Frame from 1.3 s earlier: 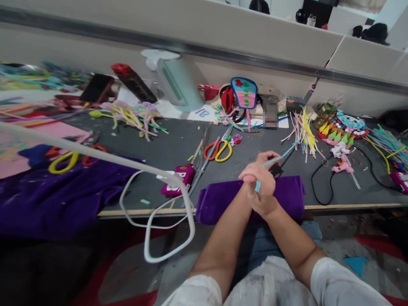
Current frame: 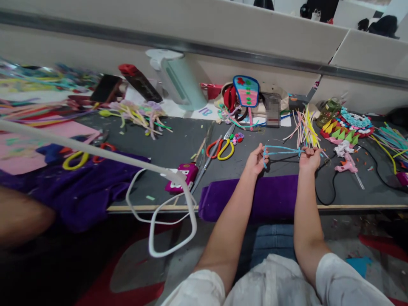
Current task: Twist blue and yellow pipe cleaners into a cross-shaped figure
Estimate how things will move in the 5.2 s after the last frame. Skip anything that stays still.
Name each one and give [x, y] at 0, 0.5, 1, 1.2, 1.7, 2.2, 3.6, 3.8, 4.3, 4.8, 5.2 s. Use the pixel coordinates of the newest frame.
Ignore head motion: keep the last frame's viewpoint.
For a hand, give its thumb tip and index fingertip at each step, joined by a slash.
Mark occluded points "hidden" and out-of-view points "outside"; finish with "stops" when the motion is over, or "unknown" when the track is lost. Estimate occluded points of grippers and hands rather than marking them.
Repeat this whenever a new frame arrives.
light blue pipe cleaner cross figure: [285, 151] [284, 146] [279, 146] [279, 147] [277, 150] [277, 142] [267, 144] [268, 143] [277, 151] [273, 161] [266, 139]
left hand: [264, 144]/[266, 149] [266, 146]/[263, 150] [257, 144]/[256, 147] [256, 143]/[256, 147] [250, 142]/[251, 147] [242, 141]/[254, 139] [271, 150]/[268, 143] [272, 152]/[270, 143] [277, 161]/[278, 153] [263, 164]/[271, 153] [255, 141]/[262, 138]
right hand: [325, 146]/[315, 150] [284, 144]/[282, 145] [305, 146]/[302, 148] [307, 146]/[306, 149] [297, 143]/[296, 150] [301, 145]/[299, 150] [277, 151]/[278, 145] [277, 152]/[276, 146] [300, 143]/[293, 141] [294, 146]/[292, 146] [287, 147]/[287, 149]

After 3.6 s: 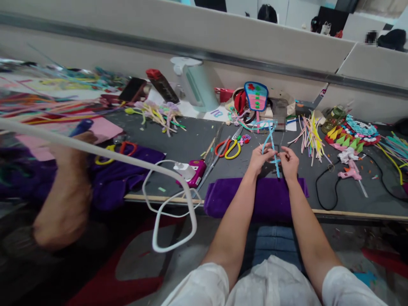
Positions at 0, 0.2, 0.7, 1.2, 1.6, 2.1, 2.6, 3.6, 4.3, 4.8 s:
light blue pipe cleaner cross figure: [272, 146] [273, 145] [281, 153] [276, 162] [271, 142] [263, 144] [262, 145] [266, 148] stops
left hand: [275, 152]/[273, 145] [277, 153]/[274, 146] [280, 163]/[282, 155] [267, 164]/[275, 155] [260, 142]/[267, 140] [257, 144]/[259, 143] [259, 146]/[259, 145] [251, 143]/[252, 145] stops
right hand: [281, 154]/[282, 148] [281, 154]/[281, 149] [304, 146]/[297, 145] [297, 149]/[296, 150] [291, 150]/[291, 152] [285, 153]/[285, 149] [287, 152]/[286, 147] [291, 152]/[291, 147] stops

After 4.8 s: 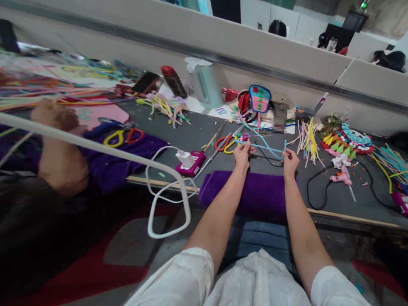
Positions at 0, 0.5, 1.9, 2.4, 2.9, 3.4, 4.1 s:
light blue pipe cleaner cross figure: [263, 147] [262, 146] [269, 140] [263, 138] stops
left hand: [249, 141]/[249, 145] [243, 140]/[245, 144] [266, 126]/[263, 131] [264, 124]/[258, 130] [265, 126]/[261, 131] stops
right hand: [285, 153]/[285, 149] [285, 152]/[286, 150] [283, 155]/[281, 154] [263, 154]/[261, 151] [261, 154]/[260, 153] [263, 151]/[259, 152] [261, 149]/[258, 147]

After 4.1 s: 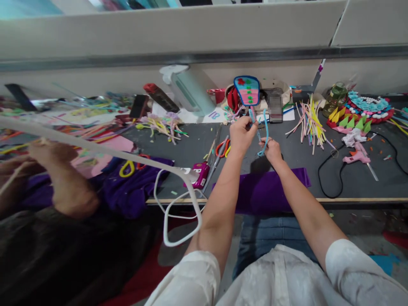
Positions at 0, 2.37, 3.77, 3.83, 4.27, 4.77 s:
light blue pipe cleaner cross figure: [261, 133] [246, 129] [257, 123] [258, 122] [258, 117] [256, 114]
left hand: [256, 123]/[253, 129] [223, 120]/[224, 124] [265, 142]/[263, 139] [266, 143]/[264, 140] [264, 140]/[262, 139] [261, 139]/[257, 138]

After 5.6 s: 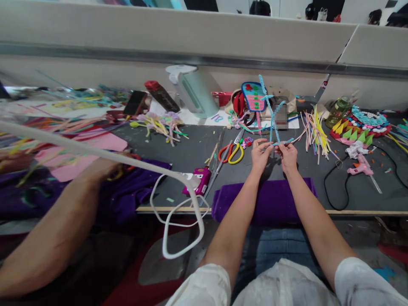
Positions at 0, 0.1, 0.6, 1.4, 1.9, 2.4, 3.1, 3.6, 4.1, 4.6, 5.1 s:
left hand: [273, 147]/[272, 143] [274, 147]/[274, 146] [272, 146]/[273, 145] [272, 145]/[272, 147] [272, 146]/[270, 143] [275, 148]/[274, 142] [269, 144]/[260, 139] [269, 145]/[264, 145] [271, 147]/[270, 143] stops

